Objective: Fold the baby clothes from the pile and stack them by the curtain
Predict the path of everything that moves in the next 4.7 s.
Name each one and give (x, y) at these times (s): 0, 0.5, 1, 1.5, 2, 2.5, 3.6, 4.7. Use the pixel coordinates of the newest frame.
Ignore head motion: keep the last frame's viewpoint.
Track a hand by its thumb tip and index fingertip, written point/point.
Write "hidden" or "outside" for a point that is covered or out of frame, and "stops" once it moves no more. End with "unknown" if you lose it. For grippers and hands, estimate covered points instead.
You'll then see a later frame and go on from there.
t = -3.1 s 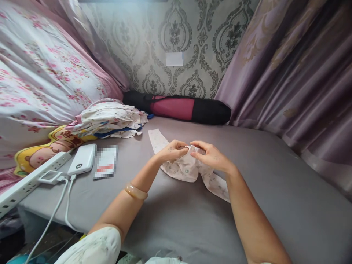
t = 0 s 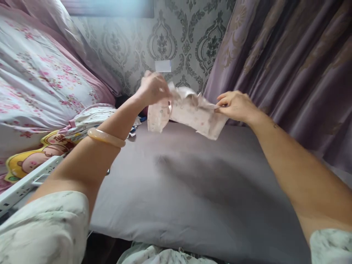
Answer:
white patterned long-sleeve baby shirt: (189, 112) (189, 121) (191, 118) (193, 127) (186, 122) (190, 122) (183, 176) (184, 157)
right hand: (219, 98)/(220, 101) (216, 102)/(217, 103) (216, 108)/(217, 109) (216, 113)/(217, 114) (211, 105)/(213, 108) (216, 103)/(216, 106) (204, 144)/(204, 146) (201, 138)/(202, 138)

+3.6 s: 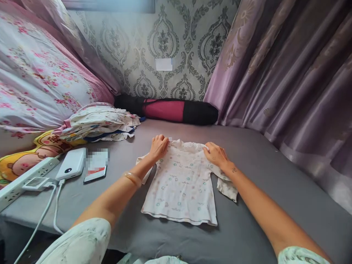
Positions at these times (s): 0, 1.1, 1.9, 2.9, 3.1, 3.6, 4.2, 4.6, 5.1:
white patterned long-sleeve baby shirt: (183, 181) (184, 160) (183, 162) (185, 160) (185, 160) (185, 160) (188, 161) (186, 159) (186, 157)
left hand: (168, 142)/(168, 142) (172, 134)/(171, 135) (179, 135)/(178, 137) (182, 138)/(182, 136) (185, 145)/(185, 140) (185, 145)/(184, 140) (190, 145)/(192, 141) (204, 147)/(206, 143) (206, 148)/(206, 142)
right hand: (206, 147)/(205, 149) (202, 140)/(203, 140) (193, 138)/(192, 137) (193, 141)/(193, 135) (189, 147)/(189, 141) (198, 141)/(197, 137) (219, 164)/(220, 160) (220, 163)/(220, 160) (238, 163)/(232, 160)

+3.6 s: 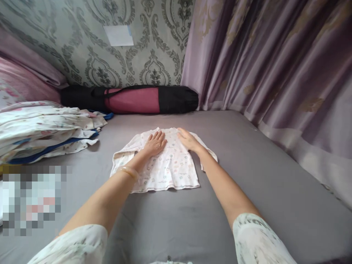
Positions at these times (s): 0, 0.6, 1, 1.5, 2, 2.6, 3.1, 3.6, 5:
left hand: (165, 140)/(164, 133) (171, 139)/(173, 134) (187, 139)/(188, 133) (189, 140)/(188, 133) (186, 139)/(188, 133) (188, 140)/(189, 134) (188, 140)/(189, 134) (189, 140)/(188, 134) (191, 142)/(189, 134)
right hand: (178, 134)/(177, 129) (203, 156)/(205, 150) (205, 154)/(205, 149) (223, 151)/(216, 149) (224, 149)/(224, 145) (221, 150)/(222, 149) (222, 146)/(223, 143) (229, 148)/(227, 144) (208, 144)/(212, 140)

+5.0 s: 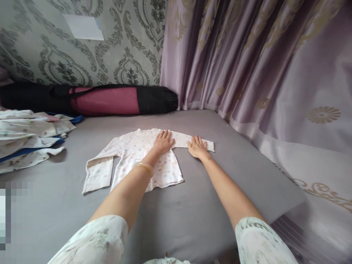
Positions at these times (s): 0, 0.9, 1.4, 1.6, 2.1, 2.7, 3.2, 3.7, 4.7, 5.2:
left hand: (174, 140)/(171, 133) (145, 155)/(142, 145) (123, 159)/(121, 149) (93, 170)/(85, 168) (100, 175)/(89, 176) (52, 161)/(62, 155) (58, 176)/(68, 166) (54, 168)/(63, 165) (105, 150)/(102, 144) (76, 157)/(71, 152)
right hand: (189, 141)/(192, 137) (150, 136)/(153, 130) (150, 136)/(153, 129) (137, 139)/(138, 130) (122, 139)/(127, 133) stops

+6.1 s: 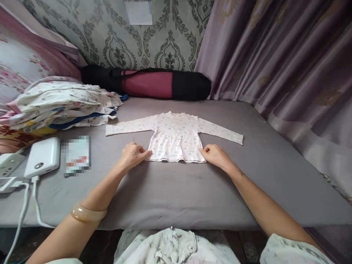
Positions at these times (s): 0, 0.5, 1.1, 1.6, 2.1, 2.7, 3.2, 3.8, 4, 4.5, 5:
left hand: (150, 151)/(144, 156) (149, 151)/(143, 156) (169, 146)/(168, 137) (180, 140)/(178, 141) (197, 139)/(198, 135) (204, 144)/(200, 133) (150, 130)/(153, 131) (148, 127)/(152, 128) (148, 127)/(152, 127) (162, 127)/(168, 123) (191, 125)/(195, 126)
right hand: (201, 150)/(205, 155) (202, 153)/(208, 158) (178, 150)/(179, 139) (203, 133)/(200, 131) (208, 130)/(204, 131) (209, 129)/(203, 129) (169, 131)/(166, 130) (152, 139)/(155, 130) (151, 140)/(154, 131) (200, 126)/(195, 122) (237, 137)/(239, 138)

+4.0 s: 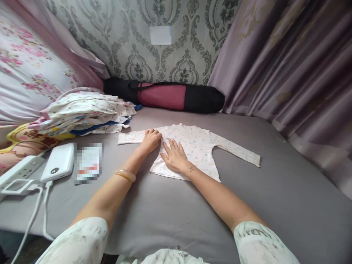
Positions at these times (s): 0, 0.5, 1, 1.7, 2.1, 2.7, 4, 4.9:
left hand: (158, 139)/(162, 139) (172, 141)/(179, 136) (202, 140)/(206, 141) (217, 148)/(213, 135) (218, 149)/(215, 134) (183, 129)/(183, 127) (174, 131)/(175, 127) (174, 134)/(175, 125)
right hand: (161, 154)/(164, 143) (212, 142)/(207, 137) (252, 156)/(254, 158) (259, 130)/(261, 129) (234, 118)/(235, 117) (209, 118)/(207, 116) (197, 133)/(205, 130) (189, 132)/(192, 128)

